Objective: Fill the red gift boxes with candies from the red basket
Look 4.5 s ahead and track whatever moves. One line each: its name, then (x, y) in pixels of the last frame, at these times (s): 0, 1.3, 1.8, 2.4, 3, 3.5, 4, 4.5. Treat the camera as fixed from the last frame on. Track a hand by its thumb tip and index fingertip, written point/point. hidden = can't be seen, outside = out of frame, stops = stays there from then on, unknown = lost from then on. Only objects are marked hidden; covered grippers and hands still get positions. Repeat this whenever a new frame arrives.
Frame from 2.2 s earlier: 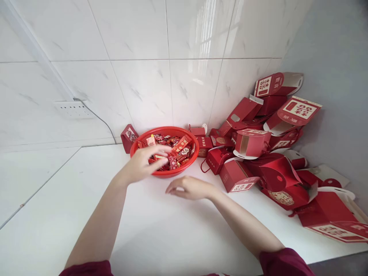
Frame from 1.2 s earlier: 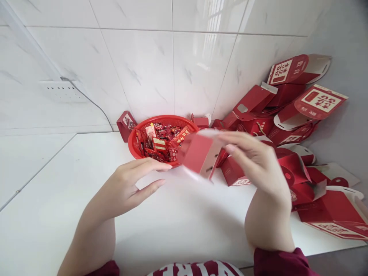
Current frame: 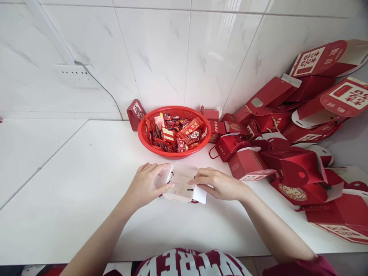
red gift box with gold lettering: (182, 185) (184, 188) (185, 186) (185, 185) (179, 178) (175, 174) (175, 172) (178, 178)
red polka-dot candy: (181, 145) (181, 145) (181, 145) (181, 145) (181, 145) (181, 145) (180, 139) (189, 136)
left hand: (172, 183)/(171, 166) (183, 208)/(177, 165) (183, 206)/(176, 166) (187, 206)/(170, 161) (181, 193)/(171, 160) (175, 188)/(170, 160) (175, 188)/(172, 160) (176, 198)/(169, 162)
right hand: (201, 186)/(189, 187) (188, 216)/(185, 167) (189, 211)/(192, 162) (189, 205)/(195, 159) (181, 192)/(186, 161) (191, 141)/(186, 141) (181, 143)/(180, 139) (187, 139)/(188, 138)

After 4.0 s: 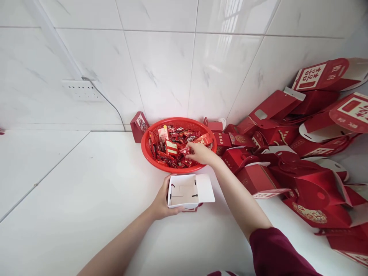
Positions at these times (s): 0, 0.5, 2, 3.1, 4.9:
red polka-dot candy: (186, 152) (196, 151) (186, 204) stops
red candy with gold lettering: hidden hidden (190, 153) (195, 153) (184, 196)
left hand: (184, 210)/(179, 176) (184, 220)/(176, 179) (186, 214)/(178, 175) stops
right hand: (187, 157)/(186, 152) (195, 155)/(196, 153) (192, 156)/(187, 153) (198, 158)/(188, 150) unknown

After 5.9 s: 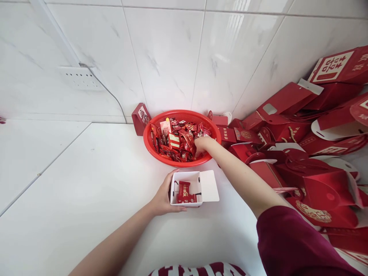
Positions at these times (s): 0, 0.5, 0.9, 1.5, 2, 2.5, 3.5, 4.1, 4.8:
red gift box with gold lettering: (186, 189) (187, 189) (188, 189) (191, 196) (188, 191) (192, 192) (190, 196) (190, 198) (190, 206)
small dark red candy: hidden hidden hidden (193, 131) (189, 170) (189, 185) hidden hidden hidden
long orange-red snack packet: (189, 140) (188, 141) (172, 146) (170, 149) stops
left hand: (186, 211)/(179, 171) (186, 211)/(179, 171) (187, 210)/(180, 171) (188, 218)/(180, 175) (188, 211)/(183, 171) (173, 206)/(162, 169) (189, 215)/(183, 190) (183, 206)/(180, 182) (195, 226)/(195, 200)
right hand: (197, 160)/(198, 151) (197, 162)/(200, 155) (186, 145)/(189, 145) (187, 129)/(189, 132) (199, 172)/(185, 162) (227, 208)/(222, 178) (200, 200)/(201, 179) (200, 204)/(199, 180) (199, 205)/(197, 181)

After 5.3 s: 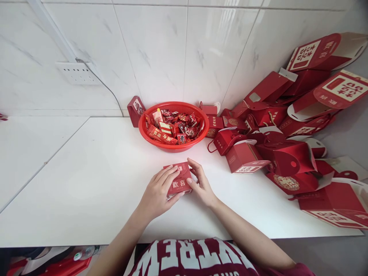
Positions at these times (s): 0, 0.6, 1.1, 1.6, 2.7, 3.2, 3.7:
red gift box with gold lettering: (178, 179) (179, 178) (179, 178) (179, 177) (178, 177) (178, 177) (168, 179)
left hand: (182, 192)/(181, 171) (176, 184)/(176, 169) (175, 183)/(177, 170) (175, 183)/(179, 172) (175, 183)/(179, 172) (175, 183)/(179, 171) (163, 180)/(172, 170)
right hand: (188, 179)/(188, 163) (189, 179)/(187, 167) (189, 179)/(186, 166) (189, 179)/(186, 166) (189, 179)/(186, 165) (189, 179)/(186, 165) (187, 187)/(184, 171)

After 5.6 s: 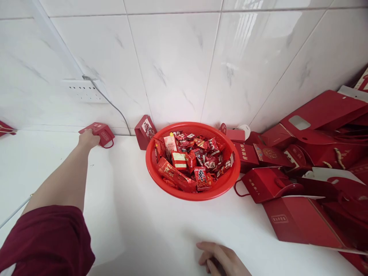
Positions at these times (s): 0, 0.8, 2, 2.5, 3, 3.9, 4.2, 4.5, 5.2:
red gift box with round-hole flaps: (348, 201) (348, 201) outside outside (232, 272) outside (216, 271) outside (217, 267)
left hand: (103, 133)/(99, 131) (133, 167)/(130, 150) unknown
right hand: (210, 260)/(199, 250) (247, 270)/(226, 253) unknown

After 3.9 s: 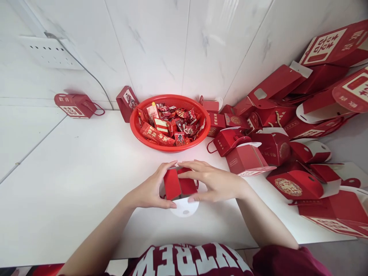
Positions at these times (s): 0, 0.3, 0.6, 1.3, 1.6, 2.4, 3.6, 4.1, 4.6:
red gift box with round-hole flaps: (181, 186) (180, 187) (181, 188) (181, 186) (183, 183) (182, 183) (176, 172) (173, 173) (172, 171)
left hand: (176, 208)/(177, 162) (174, 203)/(178, 164) (174, 202)/(181, 170) (175, 201)/(174, 167) (177, 200)/(175, 167) (168, 184)/(174, 182) (176, 184)/(169, 154) (173, 186)/(167, 154) (173, 187)/(167, 154)
right hand: (191, 198)/(177, 178) (186, 183)/(181, 182) (186, 180)/(184, 182) (202, 194)/(184, 166) (188, 210)/(188, 164) (182, 204)/(187, 163) (184, 191)/(193, 152) (198, 127)/(192, 122) (188, 132)/(183, 128)

